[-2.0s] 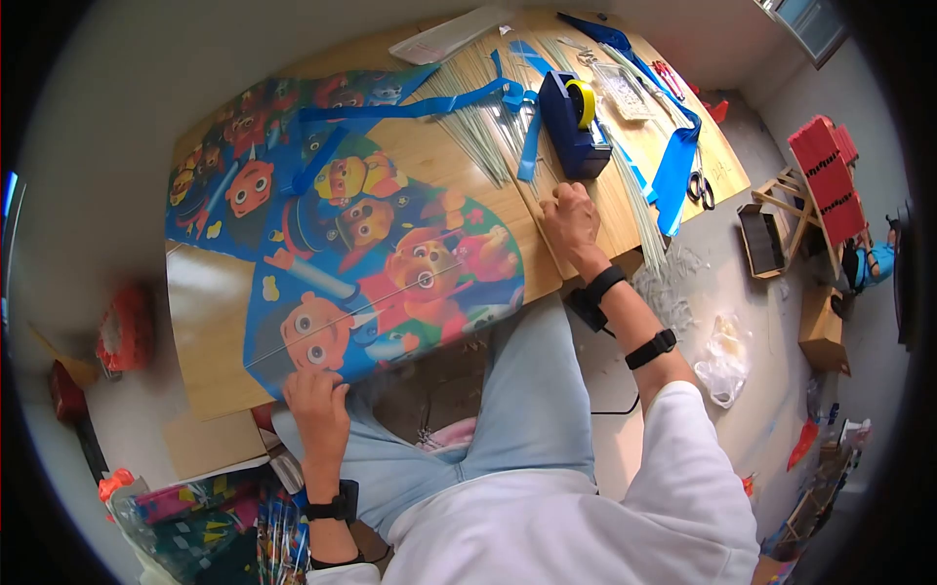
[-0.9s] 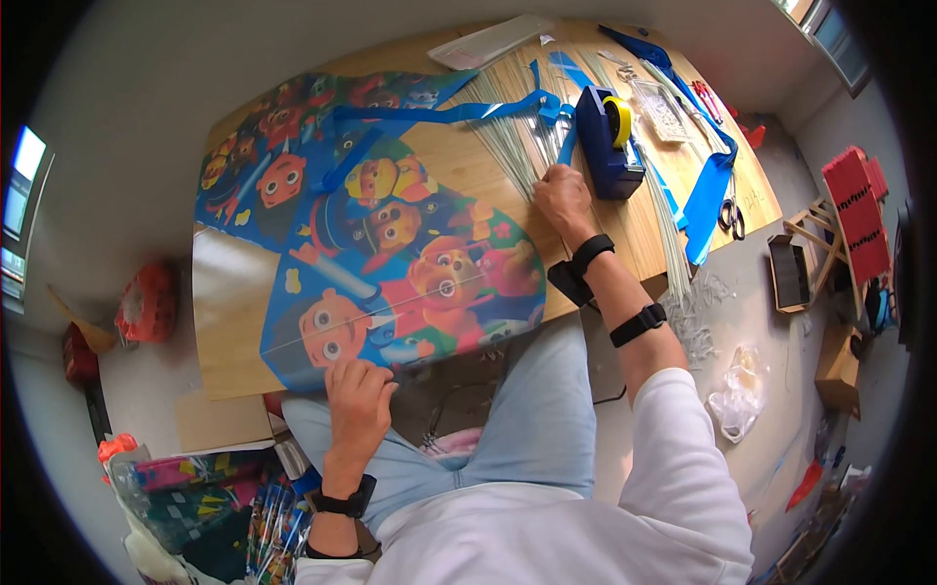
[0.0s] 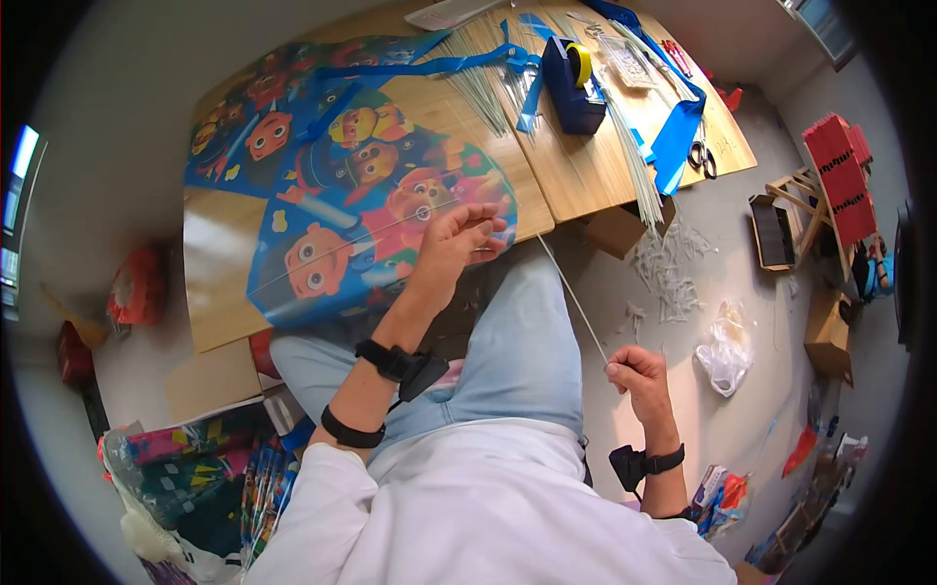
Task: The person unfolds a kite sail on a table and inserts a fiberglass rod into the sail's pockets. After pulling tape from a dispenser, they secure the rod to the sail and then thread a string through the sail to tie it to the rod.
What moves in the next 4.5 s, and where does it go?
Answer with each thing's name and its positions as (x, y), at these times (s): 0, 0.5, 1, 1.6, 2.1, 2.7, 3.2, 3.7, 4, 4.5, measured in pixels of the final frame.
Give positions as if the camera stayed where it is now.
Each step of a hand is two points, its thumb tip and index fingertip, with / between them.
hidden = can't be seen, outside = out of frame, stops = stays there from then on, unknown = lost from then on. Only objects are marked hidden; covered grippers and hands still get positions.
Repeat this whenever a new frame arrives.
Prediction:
thin white fiberglass rod: (537, 231) (491, 247) (449, 192) (468, 181) (562, 214) (646, 252) (639, 231) (634, 216) (606, 204) (545, 134)
long strip of clear tape: hidden hidden hidden (591, 93) (608, 114) (662, 280) (642, 255) (640, 250) (630, 249) (619, 242)
left hand: (488, 220)/(496, 211) (482, 236)/(490, 239) (469, 244)/(479, 247) (480, 232)/(489, 236) (548, 212)/(549, 217) (633, 227)/(632, 231) (630, 226)/(632, 230) (627, 227)/(628, 231) (595, 205)/(597, 208) (532, 120)/(530, 125)
right hand: (609, 367)/(611, 370) (588, 373)/(590, 376) (603, 268)/(599, 263) (593, 91)/(599, 98) (615, 110)/(615, 116) (681, 373)/(675, 376) (667, 377)/(662, 380) (662, 379)/(662, 378) (661, 378)/(664, 375) (655, 375)/(658, 372)

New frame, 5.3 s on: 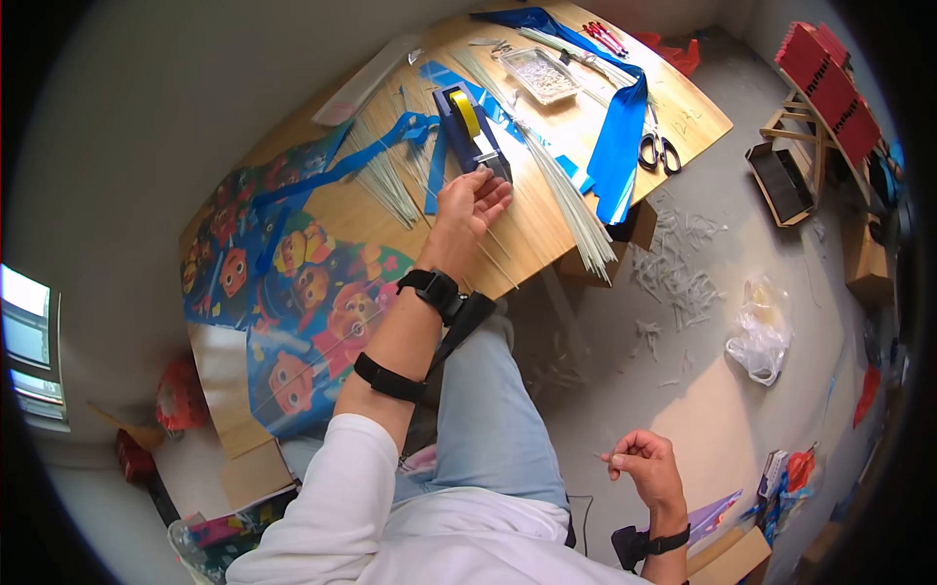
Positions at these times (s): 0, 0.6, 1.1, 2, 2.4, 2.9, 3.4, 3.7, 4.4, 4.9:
long strip of clear tape: (559, 314) (559, 316) (559, 334) (279, 468) (268, 464) (260, 452) (258, 415) (264, 407) (273, 387) (276, 384)
left hand: (483, 168)/(489, 173) (491, 162)/(492, 169) (475, 164)/(469, 149) (159, 485)/(152, 478) (169, 485)/(166, 483) (182, 466)/(175, 461) (198, 456)/(191, 450) (204, 446)/(200, 444) (211, 428)/(206, 422) (210, 428)/(206, 424)
right hand: (614, 458)/(618, 453) (606, 451)/(611, 447) (606, 450)/(609, 444) (490, 438)/(492, 433) (455, 427)/(450, 413) (395, 359)/(396, 356) (362, 321)/(365, 317) (357, 312)/(359, 310) (358, 299)/(357, 288) (361, 300)/(359, 291)

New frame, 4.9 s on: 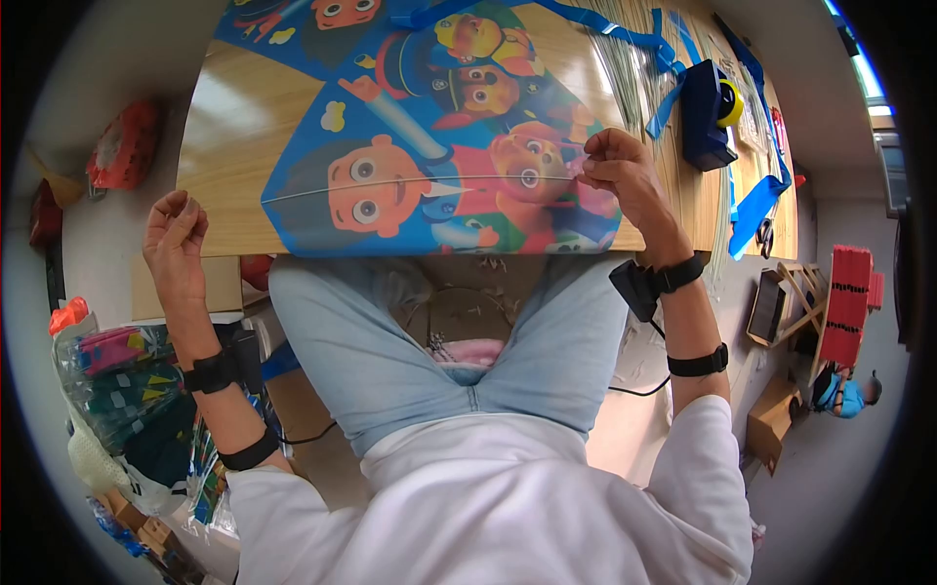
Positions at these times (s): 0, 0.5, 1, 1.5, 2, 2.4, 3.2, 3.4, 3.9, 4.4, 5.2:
long strip of clear tape: (392, 183) (391, 184) (390, 184) (399, 182) (407, 180) (410, 181) (409, 181) (409, 181) (419, 180) stops
left hand: (190, 205)/(182, 196) (187, 208)/(179, 197) (190, 209)/(182, 198) (229, 204)/(217, 195) (245, 206)/(234, 197) (250, 205)/(240, 197) (255, 204)/(239, 197) (255, 204)/(239, 197) (253, 202)/(240, 206) stops
right hand: (588, 162)/(587, 151) (583, 162)/(584, 152) (584, 162)/(583, 150) (593, 172)/(591, 159) (591, 173)/(589, 161) (592, 173)/(591, 161) (592, 173)/(591, 161) (592, 173)/(589, 160) (586, 177)/(589, 163) (577, 174)/(584, 171) (576, 167)/(576, 166)

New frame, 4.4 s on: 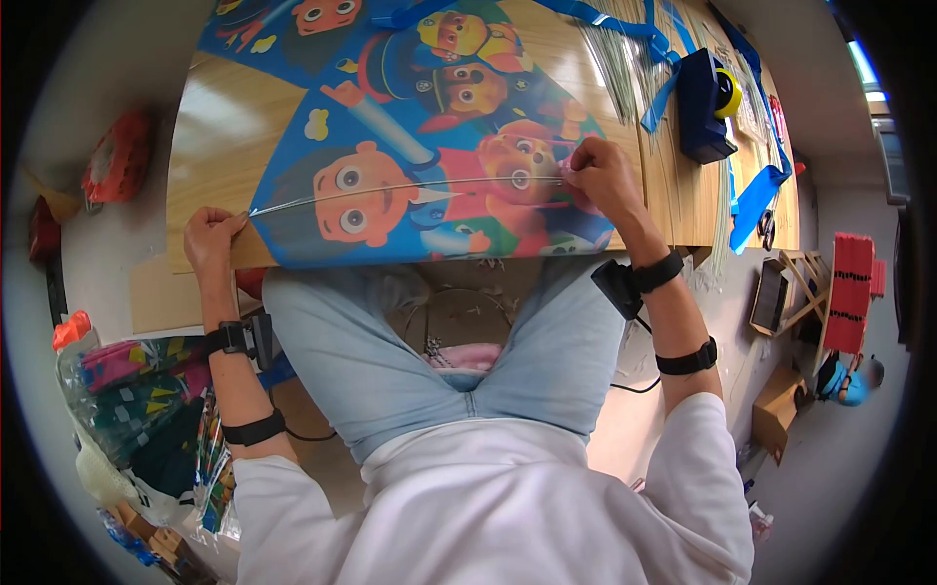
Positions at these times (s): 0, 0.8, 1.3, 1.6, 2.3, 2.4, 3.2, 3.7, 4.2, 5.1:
blue cartoon-printed kite sail: (447, 136) (447, 136) (447, 136) (447, 136) (444, 139) (433, 140) (426, 143) (427, 140) (433, 144) (437, 137)
long strip of clear tape: (407, 184) (407, 185) (406, 185) (406, 185) (412, 181) (396, 185) (393, 185) (404, 186) (388, 185) (385, 186)
left hand: (239, 215)/(228, 220) (240, 215)/(229, 220) (240, 215)/(229, 220) (240, 214)/(229, 221) (241, 217)/(228, 222) (242, 218)/(229, 224) (235, 220)/(230, 221) (246, 217)/(233, 222) (243, 218)/(234, 212) (328, 203)/(316, 198)
right hand: (570, 172)/(577, 169) (569, 165)/(569, 164) (573, 164)/(570, 163) (568, 166)/(572, 162) (585, 160)/(592, 159) (515, 153)/(521, 147) (256, 215)/(251, 209) (324, 199)/(315, 197) (385, 180)/(382, 176) (398, 183)/(393, 177)

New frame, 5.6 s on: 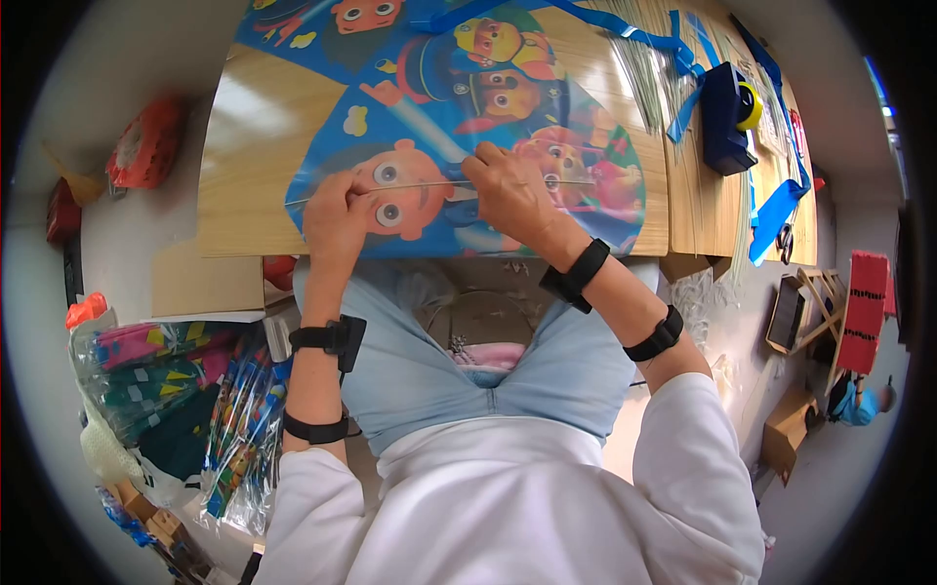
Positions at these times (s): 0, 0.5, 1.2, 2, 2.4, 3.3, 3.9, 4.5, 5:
blue cartoon-printed kite sail: (480, 139) (481, 137) (480, 139) (480, 139) (480, 139) (440, 122) (429, 144) (419, 150) (421, 147)
left hand: (371, 197)/(357, 191) (371, 195)/(358, 195) (404, 217)/(398, 196) (391, 246)/(358, 197) (296, 258)/(276, 249) (301, 229)/(299, 226) (291, 223)/(288, 217) (249, 228)/(258, 216) (235, 218)/(235, 212)
right hand: (483, 185)/(477, 176) (568, 181)/(566, 173) (571, 228)/(598, 177) (588, 226)/(614, 175) (591, 212)/(608, 165) (283, 180)/(273, 172) (283, 177)/(283, 177) (258, 204)/(258, 194) (248, 214)/(238, 195)

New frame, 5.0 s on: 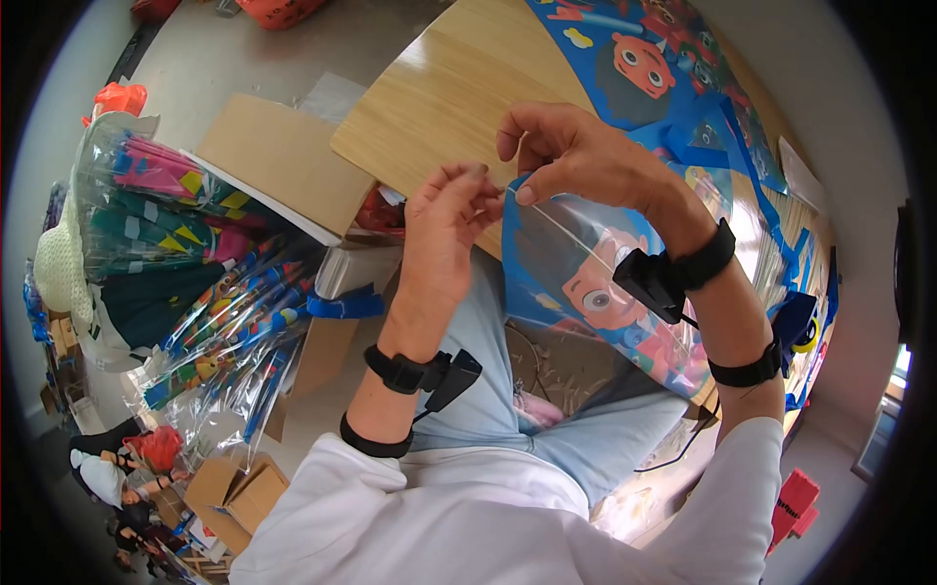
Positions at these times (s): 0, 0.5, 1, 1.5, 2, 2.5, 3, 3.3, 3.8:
blue cartoon-printed kite sail: (659, 252) (655, 252) (655, 251) (652, 250) (647, 250) (644, 243) (611, 237) (608, 225) (616, 233)
left hand: (477, 176)/(476, 166) (482, 183)/(486, 163) (487, 196)/(490, 184) (498, 197)/(492, 174) (500, 201)/(490, 176) (485, 173)/(473, 155) (489, 146)/(485, 115) (551, 220)/(551, 167) (605, 293)/(632, 246)
right hand: (523, 200)/(511, 162) (520, 206)/(504, 172) (519, 204)/(517, 188) (517, 196)/(515, 186) (505, 180)/(511, 178) (509, 151)/(501, 141) (646, 334)/(673, 296) (661, 316)/(689, 283) (698, 314)/(714, 302)

